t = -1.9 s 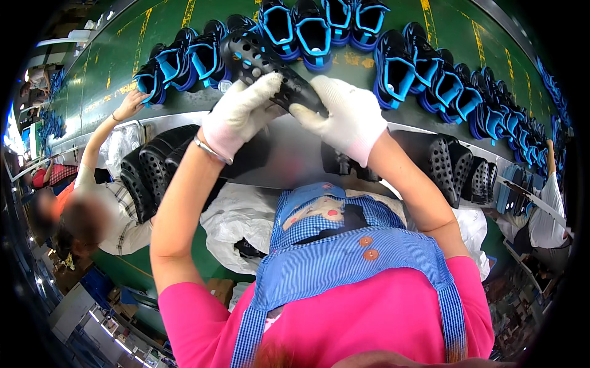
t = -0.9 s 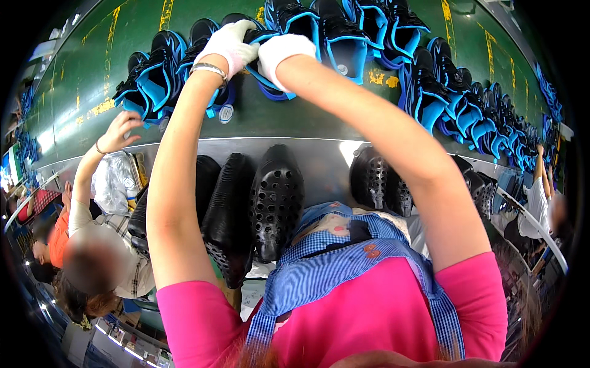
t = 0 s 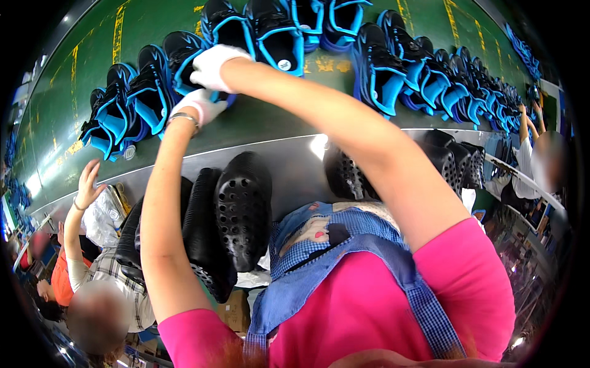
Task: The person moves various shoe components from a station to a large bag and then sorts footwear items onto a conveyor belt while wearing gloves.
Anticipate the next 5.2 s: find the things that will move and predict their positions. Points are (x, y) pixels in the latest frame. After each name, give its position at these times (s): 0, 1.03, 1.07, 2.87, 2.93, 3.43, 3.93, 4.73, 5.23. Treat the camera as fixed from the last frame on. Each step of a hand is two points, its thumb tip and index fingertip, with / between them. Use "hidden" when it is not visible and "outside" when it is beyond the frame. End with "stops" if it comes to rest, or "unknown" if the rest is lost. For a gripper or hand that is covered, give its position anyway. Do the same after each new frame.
black perforated shoe insert: hidden hidden hidden hidden hidden hidden (393, 170) (393, 170) (391, 155)
black and blue sneaker: (189, 64) (169, 79) stops
black and blue sneaker: (229, 29) (229, 29) (229, 29) (209, 54) (208, 53) (211, 51) (212, 54) (123, 99) (123, 99)
black and blue sneaker: (277, 37) (277, 37) (277, 37) (277, 37) (277, 37) (277, 37) (277, 37) (254, 55) (258, 63)
black and blue sneaker: (309, 20) (309, 20) (309, 20) (309, 20) (309, 20) (309, 20) (285, 11) (312, 37) (190, 61)
black and blue sneaker: (343, 20) (343, 20) (343, 20) (343, 20) (343, 20) (343, 20) (327, 3) (353, 43) (379, 76)
left hand: (226, 106)/(214, 95) (328, 113)/(318, 89) (327, 124)/(316, 101) (245, 95)/(241, 76) (251, 97)/(245, 81) (250, 89)/(251, 81) (225, 97)/(230, 78) (287, 97)/(270, 83) (292, 74)/(281, 56)
right hand: (204, 76)/(212, 74) (351, 192)/(354, 173) (350, 191)/(352, 172) (228, 59)/(237, 54) (221, 60)/(229, 56) (223, 59)/(224, 58) (305, 23)/(302, 17) (322, 75)/(323, 60) (405, 187)/(408, 168)

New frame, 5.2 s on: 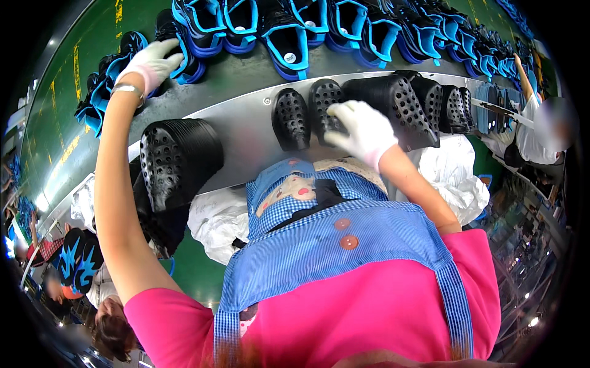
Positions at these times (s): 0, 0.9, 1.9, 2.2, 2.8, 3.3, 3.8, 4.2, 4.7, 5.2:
black perforated shoe insert: (326, 106) (272, 119) (178, 62) hidden hidden hidden hidden hidden hidden hidden
black perforated shoe insert: hidden hidden hidden hidden hidden hidden (169, 65) (159, 84) (166, 74) (182, 48)
black and blue sneaker: (180, 51) (96, 96) stops
black and blue sneaker: (240, 23) (240, 23) (168, 47) (158, 58) (161, 52) (164, 49) (151, 49) (135, 58) stops
left hand: (179, 54)/(176, 42) (258, 122)/(288, 101) (148, 47)/(151, 34) (138, 45)/(139, 37) (184, 92)/(181, 82) (187, 83)/(182, 74) (164, 85)/(169, 73) (138, 68)/(166, 62) (161, 70)/(179, 66) (178, 62)/(178, 55)
right hand: (331, 137)/(334, 114) (321, 170)/(309, 124) (176, 66)/(206, 58) (158, 60)/(166, 54) (162, 71)/(170, 68) (171, 64)/(174, 61) (199, 57)/(204, 58) (190, 81)/(195, 79) (184, 84)/(207, 74) (193, 47)/(223, 44)

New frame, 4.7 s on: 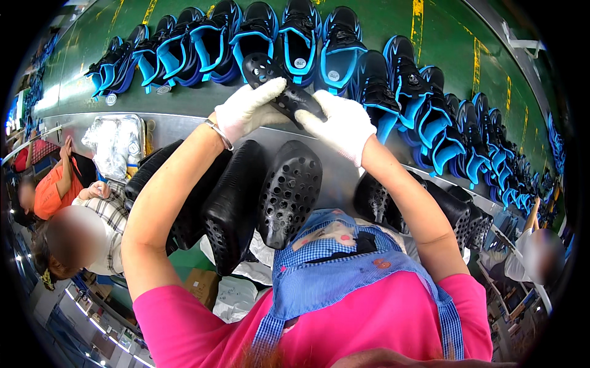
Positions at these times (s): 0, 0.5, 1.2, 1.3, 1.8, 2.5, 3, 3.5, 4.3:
black perforated shoe insert: (281, 88) (306, 69) hidden hidden hidden hidden hidden hidden hidden
black and blue sneaker: (255, 39) (255, 39) (255, 39) (255, 39) (255, 39) (277, 34) (194, 46) stops
black and blue sneaker: (300, 40) (300, 40) (291, 32) (288, 31) (294, 29) (316, 51) (163, 57) stops
black and blue sneaker: (341, 50) (341, 50) (341, 50) (341, 50) (341, 50) (364, 74) (302, 54) (246, 44) (245, 50)
black and blue sneaker: (375, 92) (375, 92) (375, 92) (375, 92) (375, 92) (375, 92) (389, 93) (377, 66) (282, 45)
black and blue sneaker: hidden hidden hidden hidden hidden (386, 77) (324, 31) (312, 33) (312, 33)
black and blue sneaker: hidden hidden hidden hidden hidden (415, 105) (366, 45) (356, 38) (356, 38)
left hand: (282, 82)/(296, 88) (288, 77)/(287, 66) (318, 68)/(309, 63) (310, 70)/(305, 67) (307, 82)/(301, 75) (283, 81)/(285, 69) (349, 83)/(337, 66) (263, 66)/(256, 65) (270, 79)/(260, 77)
right hand: (299, 116)/(317, 113) (323, 82)/(341, 92) (301, 33)/(322, 34) (291, 45)/(304, 46) (295, 43)/(294, 40) (337, 118)/(342, 102) (396, 98)/(397, 96) (345, 89)/(348, 86) (284, 78)/(277, 71)

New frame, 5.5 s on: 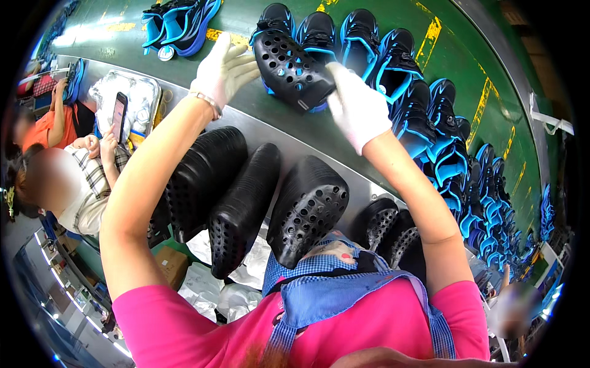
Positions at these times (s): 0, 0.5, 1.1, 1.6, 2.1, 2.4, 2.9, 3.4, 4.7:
black perforated shoe insert: (291, 70) (263, 86) hidden hidden hidden hidden hidden hidden hidden
black perforated shoe insert: hidden hidden hidden hidden hidden (409, 250) (408, 229) (392, 299) hidden
black and blue sneaker: (275, 28) (275, 28) (268, 39) (270, 37) (250, 45) (247, 33) (232, 29) stops
black and blue sneaker: (317, 44) (317, 44) (317, 44) (317, 44) (317, 44) (317, 44) (317, 44) (317, 44) (278, 36)
left hand: (230, 36)/(255, 48) (251, 45)/(261, 53) (289, 81)/(287, 67) (283, 86)/(277, 81) (259, 80)/(251, 71) (259, 59)/(255, 38) (376, 243)/(389, 222) (389, 239)/(395, 213) (286, 78)/(280, 70)
right hand: (333, 92)/(331, 71) (270, 107)/(295, 94) (268, 51)/(271, 47) (261, 50)/(262, 46) (276, 59)/(280, 54) (423, 226)/(424, 219) (366, 236)/(374, 227) (389, 291)/(407, 278) (268, 51)/(268, 45)

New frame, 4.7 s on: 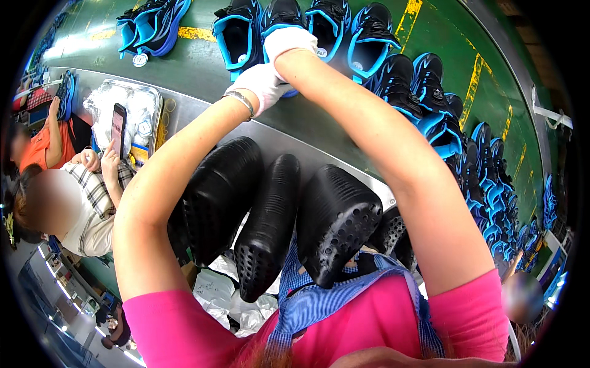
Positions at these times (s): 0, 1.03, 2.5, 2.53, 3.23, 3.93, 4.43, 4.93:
black and blue sneaker: (284, 39) (275, 44) (275, 29) (275, 29) hidden hidden hidden hidden
black and blue sneaker: (327, 28) (327, 28) (338, 15) (337, 14) hidden hidden (282, 34) (282, 34)
black and blue sneaker: (372, 41) (372, 41) (372, 44) (372, 42) (335, 83) (373, 71) (344, 29) (303, 21)
left hand: (295, 84)/(287, 74) (281, 90)/(270, 74) (355, 40)/(347, 37) (355, 35)/(350, 29) (332, 82)/(332, 62) (393, 112)/(374, 83) (403, 100)/(385, 85) (302, 35)/(285, 21)
right hand: (275, 55)/(274, 49) (279, 45)/(282, 40) (448, 182)/(449, 175) (450, 187)/(452, 180) (468, 202)/(472, 201) (481, 188)/(484, 177) (453, 243)/(458, 235) (424, 266)/(428, 259)

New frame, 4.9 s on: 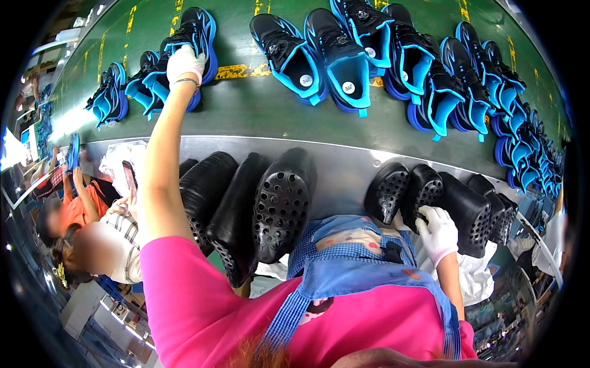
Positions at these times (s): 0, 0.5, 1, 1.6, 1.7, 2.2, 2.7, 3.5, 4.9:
black and blue sneaker: (164, 74) (164, 74) (164, 74) (164, 74) (164, 74) (164, 74) (166, 77) (196, 82) (198, 95)
black and blue sneaker: (195, 48) (218, 66) (228, 70) (241, 72) (227, 72) (201, 77) (203, 77) (251, 80) (147, 85)
black and blue sneaker: (288, 57) (288, 57) (288, 57) (292, 53) (287, 54) (289, 53) (289, 54) (286, 54) (266, 56)
black and blue sneaker: (338, 61) (338, 61) (338, 61) (344, 51) (338, 51) (336, 47) (335, 47) (334, 47) (316, 48)
left hand: (204, 56)/(188, 54) (237, 85)/(220, 84) (247, 88)/(231, 87) (259, 86)/(247, 87) (239, 86)/(233, 87) (205, 89)/(199, 92) (179, 88)/(177, 83) (227, 86)/(218, 73) (118, 76)/(110, 70)
right hand: (421, 223)/(424, 213) (417, 217)/(418, 208) (387, 185)/(387, 173) (317, 96)/(309, 82) (316, 97)/(308, 84) (316, 101)/(311, 87) (318, 102)/(314, 91) (314, 100)/(311, 89) (292, 105)/(280, 91)

